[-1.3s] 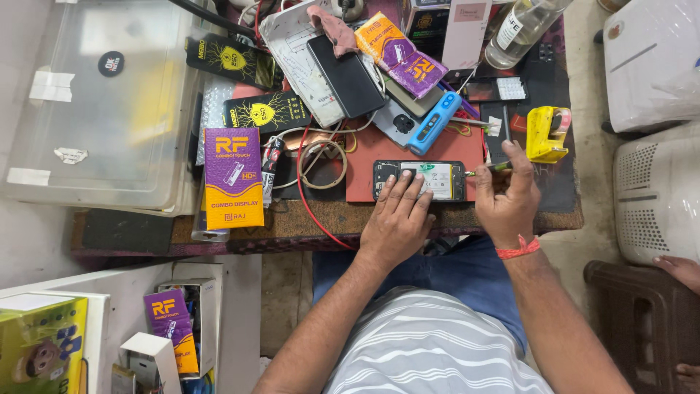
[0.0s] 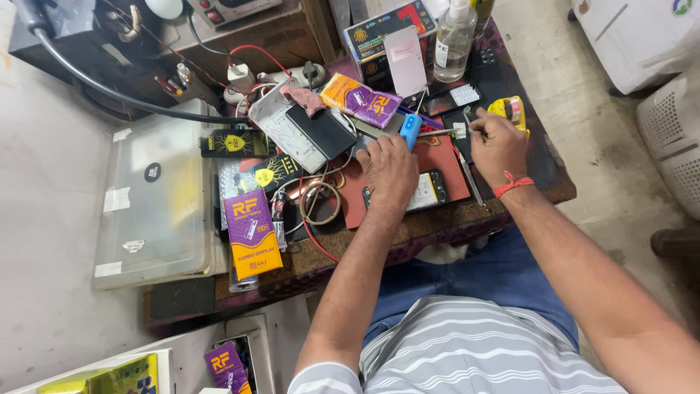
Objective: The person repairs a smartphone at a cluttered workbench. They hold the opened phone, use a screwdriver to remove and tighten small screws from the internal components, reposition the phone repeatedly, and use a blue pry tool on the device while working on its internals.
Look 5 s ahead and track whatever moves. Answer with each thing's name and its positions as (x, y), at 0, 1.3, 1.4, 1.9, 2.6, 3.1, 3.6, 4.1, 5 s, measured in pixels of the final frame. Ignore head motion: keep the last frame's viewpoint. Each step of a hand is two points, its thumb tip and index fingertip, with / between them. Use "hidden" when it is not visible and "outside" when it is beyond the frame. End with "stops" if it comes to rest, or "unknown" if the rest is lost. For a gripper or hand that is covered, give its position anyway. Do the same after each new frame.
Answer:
blue-handled tool with metal shaft: (410, 129) (482, 246) (461, 260) (470, 255) (456, 261) (453, 263) (467, 269) (460, 272) (458, 255)
slim green and black screwdriver: (476, 125) (466, 136) stops
left hand: (412, 157)/(393, 145) (404, 232)/(376, 196) (403, 232)/(375, 196) (406, 234)/(377, 195) (404, 231)/(375, 201) (404, 233)/(376, 200) (404, 233)/(376, 195) stops
right hand: (468, 120)/(471, 115) (470, 255)/(482, 238) (466, 262)/(478, 240) (465, 265)/(476, 246) (454, 268)/(463, 247) (455, 269)/(467, 256) (465, 259)/(461, 259) (458, 260)/(452, 264) (455, 257)/(459, 245)

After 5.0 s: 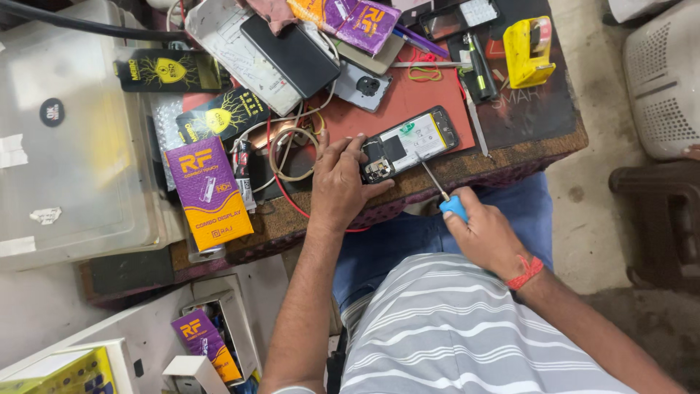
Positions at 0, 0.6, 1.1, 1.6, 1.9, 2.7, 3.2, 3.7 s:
opened black smartphone: (407, 144) (409, 136) (393, 134) stops
blue-handled tool with metal shaft: (455, 209) (498, 182) (503, 170) (495, 174) (497, 170) (497, 173) (498, 181) (497, 180)
left hand: (388, 182)/(361, 136) (410, 174)/(399, 115) (399, 171)/(423, 108) (411, 173)/(408, 112) stops
right hand: (449, 210)/(453, 197) (491, 186)/(493, 169) (497, 178)/(496, 155) (490, 181)/(492, 157) (491, 185)/(494, 160) (495, 184)/(497, 162) (495, 189)/(497, 168) (492, 192)/(494, 167)

